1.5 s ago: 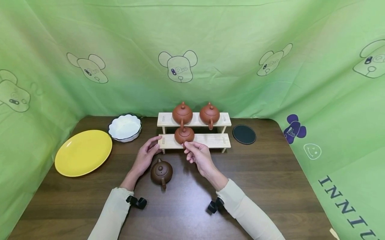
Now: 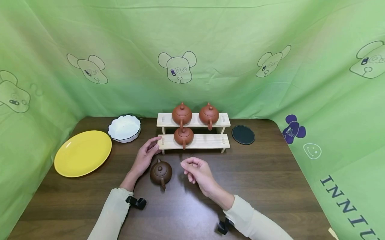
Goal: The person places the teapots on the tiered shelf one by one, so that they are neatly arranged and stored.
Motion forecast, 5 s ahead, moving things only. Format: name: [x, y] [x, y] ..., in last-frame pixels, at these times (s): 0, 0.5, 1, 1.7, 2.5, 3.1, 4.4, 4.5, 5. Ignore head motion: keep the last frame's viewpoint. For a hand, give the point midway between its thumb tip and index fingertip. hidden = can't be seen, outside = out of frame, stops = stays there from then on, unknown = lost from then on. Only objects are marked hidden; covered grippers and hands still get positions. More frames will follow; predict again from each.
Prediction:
dark brown clay teapot: [161, 173] [161, 173] [161, 173] [161, 173] [163, 174] [163, 175] [174, 164] [177, 162] [189, 155]
right hand: [183, 166] [176, 176] [169, 186] [164, 191] [166, 189] [166, 190] [178, 180] [180, 178] [193, 171]

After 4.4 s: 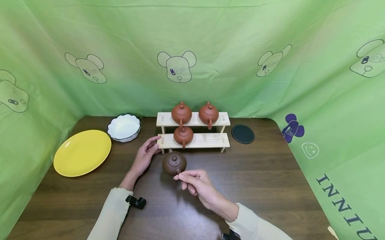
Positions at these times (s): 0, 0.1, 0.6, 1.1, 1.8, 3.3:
dark brown clay teapot: [174, 163] [177, 161] [189, 155] [196, 151] [205, 146] [204, 136]
right hand: [178, 179] [180, 178] [192, 171] [199, 165] [206, 156] [205, 145]

